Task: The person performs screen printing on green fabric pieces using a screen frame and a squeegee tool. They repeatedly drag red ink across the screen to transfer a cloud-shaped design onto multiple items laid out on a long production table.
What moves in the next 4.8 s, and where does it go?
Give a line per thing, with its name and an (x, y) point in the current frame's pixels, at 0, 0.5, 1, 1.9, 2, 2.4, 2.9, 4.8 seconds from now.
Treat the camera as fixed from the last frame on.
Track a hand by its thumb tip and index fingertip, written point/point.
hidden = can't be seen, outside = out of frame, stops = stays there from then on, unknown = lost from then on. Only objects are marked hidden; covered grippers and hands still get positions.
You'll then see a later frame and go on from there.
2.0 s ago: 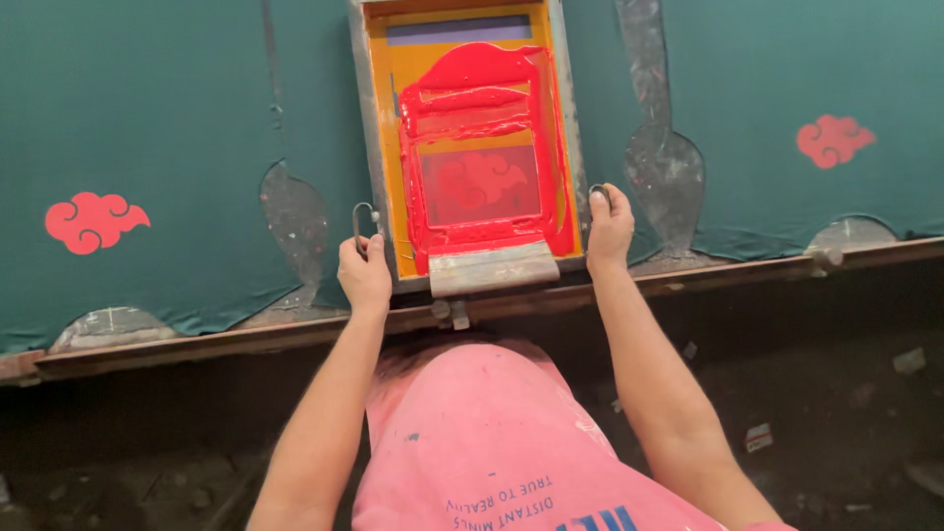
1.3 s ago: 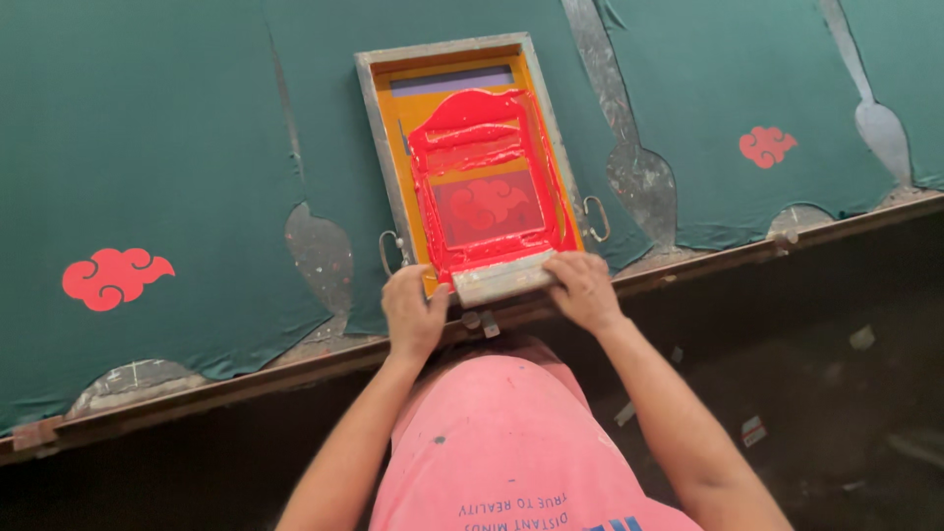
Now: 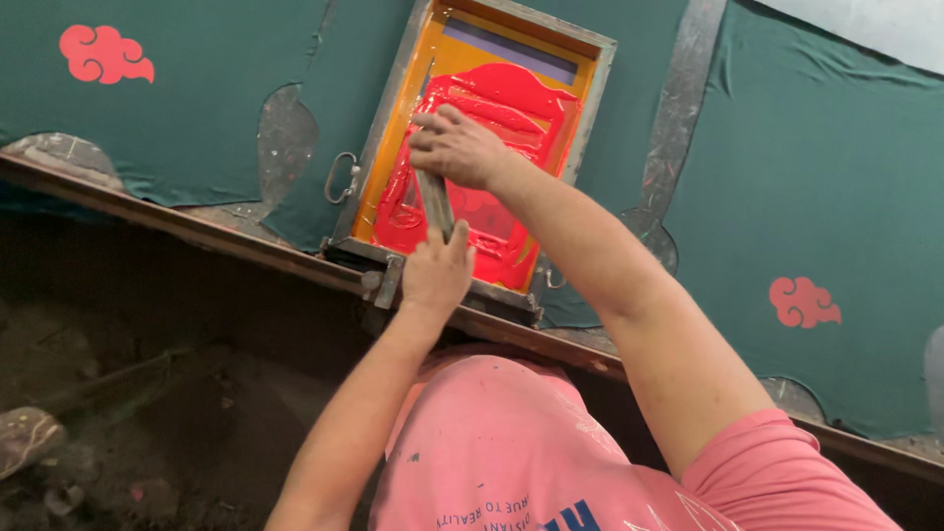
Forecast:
grey squeegee: (434, 198) (471, 194) (414, 186) (454, 107) (440, 142) (434, 109) (420, 198) (448, 231)
left hand: (474, 249)/(459, 218) (519, 254)/(503, 217) (359, 195)/(380, 168) (411, 107)/(412, 88) (393, 131)/(401, 119) (388, 99)/(387, 95) (377, 191)/(377, 175) unknown
right hand: (434, 167)/(418, 165) (467, 170)/(445, 171) (458, 192)/(455, 181) (487, 128)/(491, 107) (481, 160)/(481, 149) (481, 129)/(481, 125) (458, 214)/(461, 204) (506, 234)/(520, 218)

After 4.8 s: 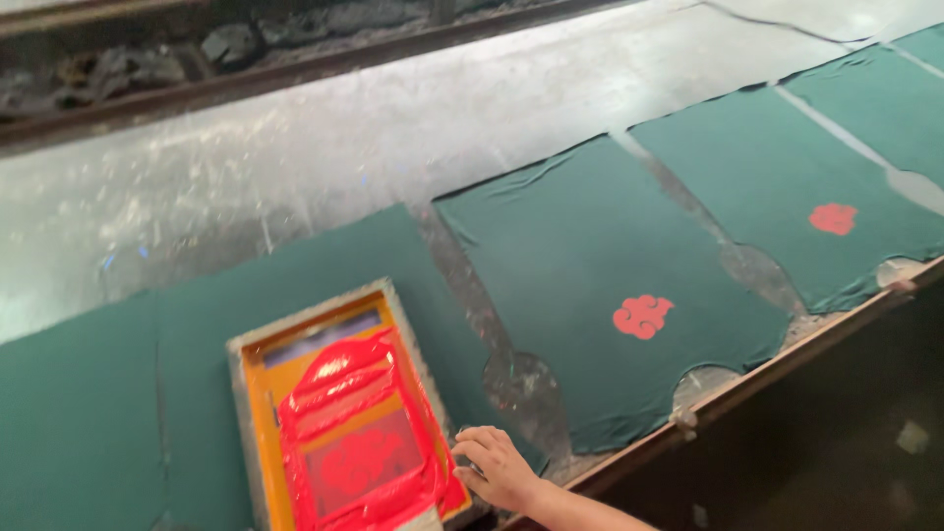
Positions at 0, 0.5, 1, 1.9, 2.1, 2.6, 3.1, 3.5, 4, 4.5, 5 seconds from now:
metal screen printing frame with orange mesh: (351, 428) (359, 443) (324, 434) (344, 444) (347, 451) (353, 466) (345, 460) stops
grey squeegee: (413, 524) outside outside outside outside outside outside (406, 517) (407, 443) (425, 466) outside
right hand: (459, 475)/(457, 452) (463, 458)/(470, 435) (431, 431)/(436, 423) (483, 428)/(480, 420) (482, 429)/(481, 421) (478, 437)/(482, 423) outside/(459, 530) (452, 516)/(447, 495) (414, 493)/(432, 478) (463, 477)/(461, 456) outside

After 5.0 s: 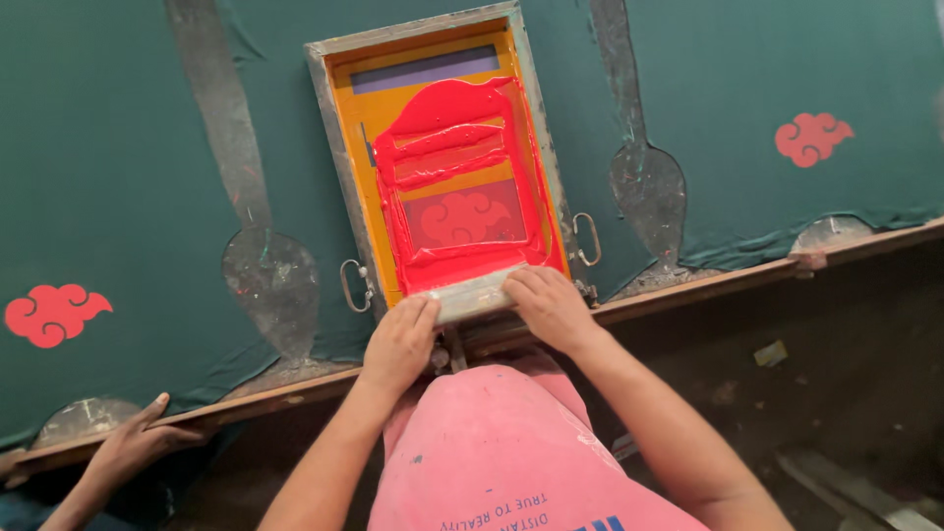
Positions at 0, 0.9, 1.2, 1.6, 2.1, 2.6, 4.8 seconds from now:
metal screen printing frame with orange mesh: (445, 168) (445, 168) (445, 168) (445, 168) (445, 168) (445, 168) (477, 181)
grey squeegee: (475, 296) (459, 221) (460, 220) (466, 247) (465, 218) (471, 267) (473, 305)
left hand: (433, 322)/(434, 296) (419, 241)/(417, 224) (416, 239)/(419, 229) (427, 262)/(424, 249) (431, 237)/(424, 223) (429, 283)/(433, 270) unknown
right hand: (519, 300)/(509, 282) (506, 219)/(503, 210) (509, 221)/(506, 210) (518, 238)/(512, 230) (507, 218)/(506, 204) (520, 267)/(509, 249) (579, 208)/(579, 197)

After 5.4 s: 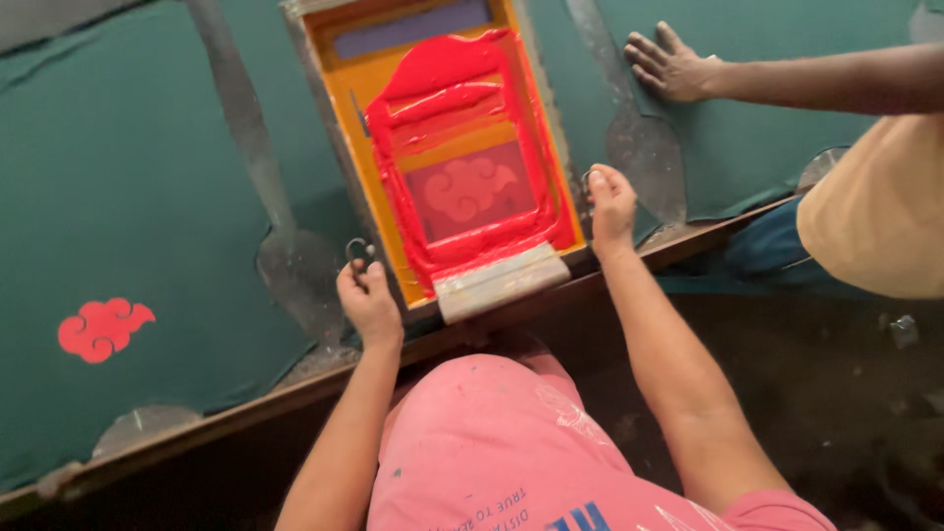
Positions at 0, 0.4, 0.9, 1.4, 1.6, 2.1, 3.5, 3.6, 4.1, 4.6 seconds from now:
metal screen printing frame with orange mesh: (450, 148) (455, 158) (466, 158) (463, 163) (467, 168) (474, 149) stops
grey squeegee: (501, 285) (499, 289) (504, 289) (504, 285) (509, 284) (514, 228) (475, 170) (468, 138) (495, 247) (476, 201)
left hand: (372, 266)/(363, 263) (372, 263)/(363, 261) (383, 265)/(369, 261) (386, 268)/(370, 266) (394, 280)/(367, 271) (485, 261)/(476, 235) (431, 191)/(433, 175) (431, 163)/(427, 151) (454, 264)/(453, 250) (438, 221)/(433, 207)
right hand: (594, 175)/(591, 167) (595, 185)/(594, 176) (598, 191)/(605, 179) (590, 199)/(601, 185) (593, 213)/(606, 197) (559, 226)/(554, 205) (528, 166)/(526, 163) (520, 144)/(519, 137) (546, 238)/(541, 230) (525, 195)/(524, 185)

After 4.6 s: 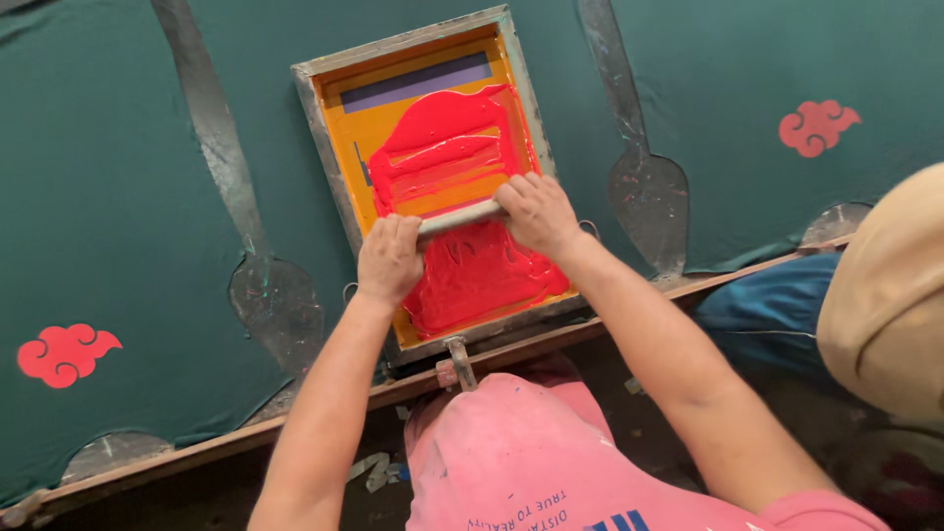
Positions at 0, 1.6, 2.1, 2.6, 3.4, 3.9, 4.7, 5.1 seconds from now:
metal screen printing frame with orange mesh: (445, 181) (445, 181) (449, 195) (438, 197) (453, 166) (452, 175) (469, 183) (466, 188)
grey squeegee: (459, 218) (486, 316) (471, 321) (465, 316) (503, 305) (511, 308) (512, 308) (521, 310)
left hand: (424, 239)/(418, 225) (370, 316)/(341, 312) unknown
right hand: (506, 212)/(505, 202) (575, 230)/(583, 217) (541, 232)/(552, 211) (534, 223)/(549, 207) (605, 201)/(602, 193) (605, 212)/(603, 201) (596, 226)/(608, 208) (566, 311)/(554, 288)

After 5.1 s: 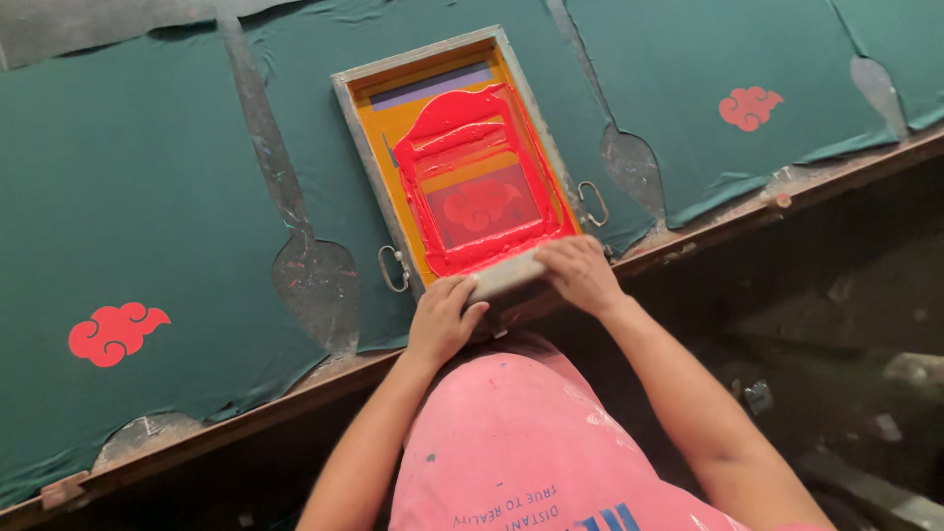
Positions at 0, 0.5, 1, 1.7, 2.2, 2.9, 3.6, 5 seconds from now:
metal screen printing frame with orange mesh: (463, 171) (463, 171) (463, 171) (463, 171) (463, 171) (463, 171) (463, 171) (436, 175)
grey squeegee: (504, 276) (480, 262) (440, 167) (441, 163) (449, 195) (464, 219) (487, 251) (464, 287)
left hand: (477, 303)/(464, 282) (445, 291)/(447, 269) (407, 195)/(402, 173) (406, 190)/(399, 174) (411, 215)/(409, 198) (433, 244)/(426, 228) (458, 272)/(452, 258) (346, 278)/(344, 287)
right hand: (548, 277)/(535, 255) (523, 264)/(514, 247) (478, 167)/(478, 155) (483, 161)/(481, 151) (493, 194)/(490, 184) (505, 219)/(502, 204) (526, 246)/(523, 229) (535, 190)/(544, 181)

